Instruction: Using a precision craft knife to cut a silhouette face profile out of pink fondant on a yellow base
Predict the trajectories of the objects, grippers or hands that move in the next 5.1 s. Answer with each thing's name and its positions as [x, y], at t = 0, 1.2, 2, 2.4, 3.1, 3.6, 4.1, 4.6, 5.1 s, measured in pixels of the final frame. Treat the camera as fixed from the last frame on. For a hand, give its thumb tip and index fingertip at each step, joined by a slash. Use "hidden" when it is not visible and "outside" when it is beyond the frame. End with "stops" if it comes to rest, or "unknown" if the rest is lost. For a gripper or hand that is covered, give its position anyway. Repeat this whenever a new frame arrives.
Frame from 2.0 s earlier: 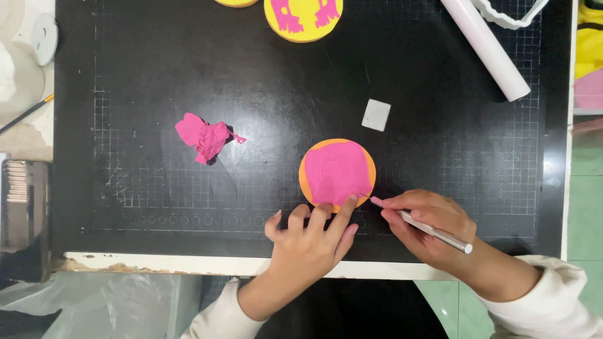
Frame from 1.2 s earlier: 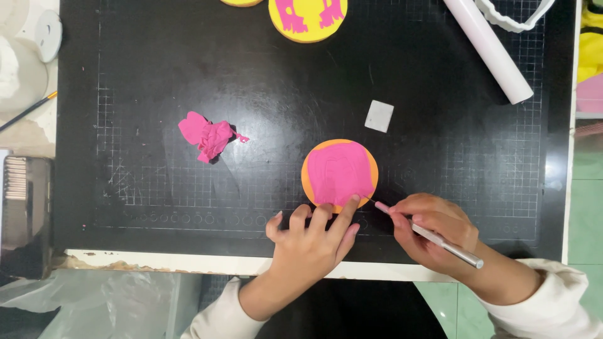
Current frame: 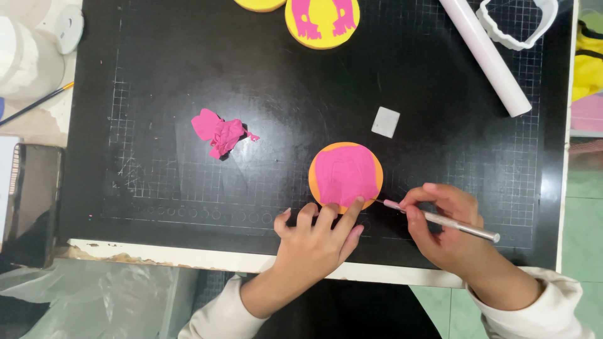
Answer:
silver craft knife: [439, 219] [425, 159] [425, 159] [423, 161] [410, 182] [408, 185] [409, 185] stops
left hand: [358, 223]/[355, 199] [360, 231]/[358, 214] [360, 231]/[358, 209] [360, 230]/[360, 212] [358, 215]/[360, 205] stops
right hand: [411, 208]/[426, 185] [406, 168]/[415, 147] [406, 167]/[413, 150] [402, 170]/[410, 151] [382, 191]/[390, 169] [378, 191]/[386, 168] [379, 191]/[387, 168] [382, 187]/[392, 166] [381, 186]/[393, 169]

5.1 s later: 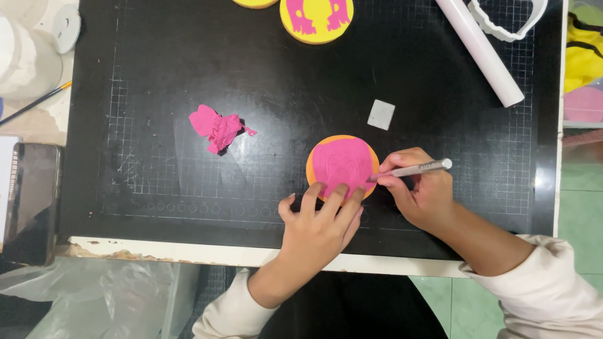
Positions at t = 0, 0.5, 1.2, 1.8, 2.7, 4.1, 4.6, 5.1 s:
silver craft knife: [408, 170] [410, 173] [441, 202] [431, 228] [424, 222] [435, 220] [440, 203] [435, 201]
right hand: [379, 176]/[390, 160] [380, 176]/[396, 163] [406, 198]/[421, 190] [402, 215]/[418, 227] [395, 209]/[412, 223] [408, 208]/[419, 210] [410, 197]/[426, 182] [411, 197]/[454, 151]

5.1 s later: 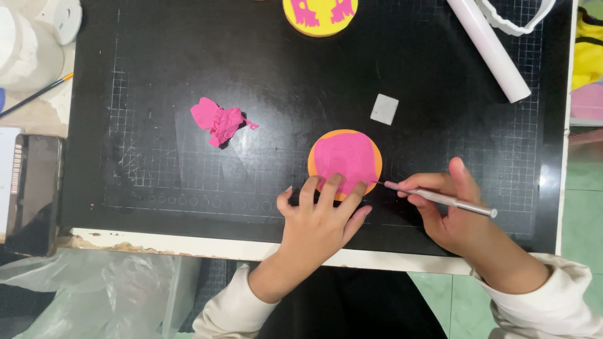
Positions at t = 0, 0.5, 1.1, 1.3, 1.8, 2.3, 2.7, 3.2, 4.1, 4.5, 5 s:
silver craft knife: [437, 198] [439, 198] [434, 190] [429, 192] [428, 194] [425, 200] [423, 199] [429, 193] [438, 202] [440, 208] [442, 211]
left hand: [364, 208]/[361, 187] [364, 208]/[360, 187] [367, 209]/[364, 187] [370, 208]/[366, 184] [370, 207]/[366, 182] [370, 207]/[363, 179] [371, 206]/[366, 183] [370, 205]/[367, 181] [372, 210]/[367, 178] [376, 204]/[366, 173] [377, 204]/[367, 174]
right hand: [413, 194]/[457, 146] [413, 194]/[467, 143] [409, 191]/[468, 138] [403, 192]/[416, 157] [405, 191]/[455, 151] [401, 199]/[427, 161] [396, 197]/[410, 179] [400, 192]/[417, 177] [420, 202]/[429, 195] [424, 210]/[428, 200] [426, 213]/[430, 203]

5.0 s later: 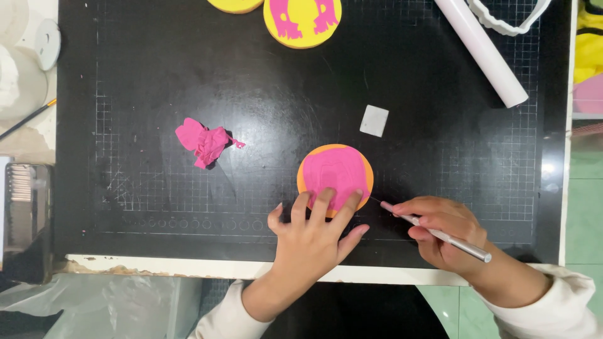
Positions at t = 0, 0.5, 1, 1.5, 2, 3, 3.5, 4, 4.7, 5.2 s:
silver craft knife: [432, 231] [433, 232] [445, 223] [397, 115] [396, 147] [396, 146] [407, 136] [400, 139] [395, 134] [397, 130]
left hand: [366, 222]/[354, 192] [365, 222]/[354, 192] [335, 235]/[319, 210] [302, 225]/[280, 193] [346, 220]/[329, 183] [341, 220]/[313, 179] [342, 221]/[311, 175] [342, 224]/[312, 176] [343, 224]/[311, 175] [345, 230]/[315, 177]
right hand: [416, 233]/[419, 222] [416, 237]/[420, 223] [432, 224]/[428, 214] [385, 125]/[420, 73] [377, 154]/[413, 111] [377, 153]/[406, 113] [394, 145]/[420, 101] [389, 148]/[412, 104] [383, 143]/[399, 99] [391, 138]/[403, 95]

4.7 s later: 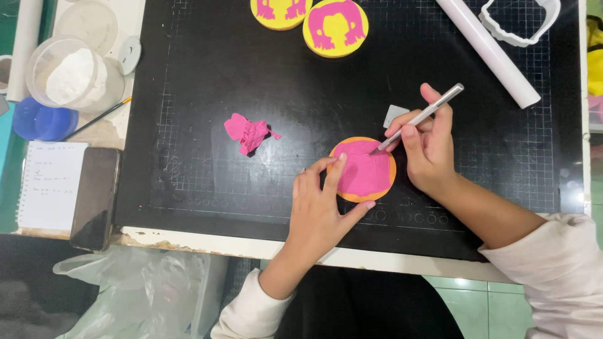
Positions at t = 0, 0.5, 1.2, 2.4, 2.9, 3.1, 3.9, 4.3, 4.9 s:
silver craft knife: [418, 119] [421, 116] [415, 118] [416, 133] [453, 114] [459, 110] [464, 112] stops
pink face-shaped fondant cutout: [360, 169] [360, 169] [360, 169] [362, 178] [366, 185] [361, 197] [362, 224] [358, 227] [320, 217]
left hand: [371, 203]/[344, 154] [372, 209]/[347, 155] [368, 206]/[348, 155] [361, 192]/[361, 161] [364, 187]/[363, 186] [364, 203]/[364, 197] [362, 224]/[365, 228] [358, 226]/[362, 230] [311, 219]/[313, 217]
right hand: [408, 127]/[422, 89] [415, 122]/[426, 85] [410, 124]/[418, 87] [408, 142]/[415, 105] [446, 120]/[463, 81] [452, 114]/[472, 76] [456, 117]/[481, 78] stops

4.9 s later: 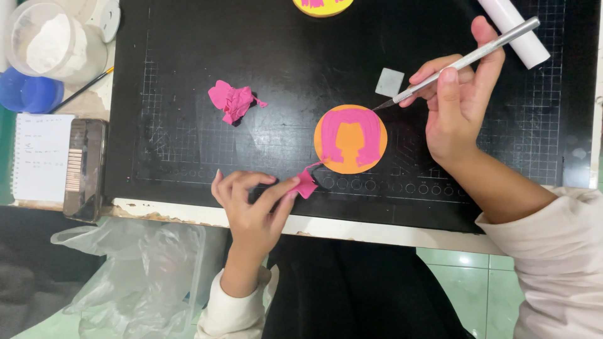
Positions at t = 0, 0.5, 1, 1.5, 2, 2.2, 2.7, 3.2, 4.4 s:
silver craft knife: [457, 66] [455, 67] [456, 66] [465, 65] [514, 107] [465, 194] [452, 202] [417, 224] [410, 221]
pink face-shaped fondant cutout: [304, 185] [290, 186] [281, 180] [258, 157] [246, 142] stops
left hand: [293, 185]/[294, 183] [275, 187]/[285, 185] [267, 176]/[275, 173] [278, 172]/[257, 156] [301, 173]/[289, 149] [361, 215]/[352, 181] [353, 197]/[343, 201] [350, 184]/[346, 178] [356, 180]/[351, 168]
right hand: [448, 70]/[479, 25] [446, 71]/[476, 27] [444, 72]/[476, 28] [453, 70]/[484, 28] [508, 110]/[549, 76] [444, 198]/[466, 183] [441, 198]/[448, 196] [393, 207]/[409, 219] [387, 203]/[399, 214]

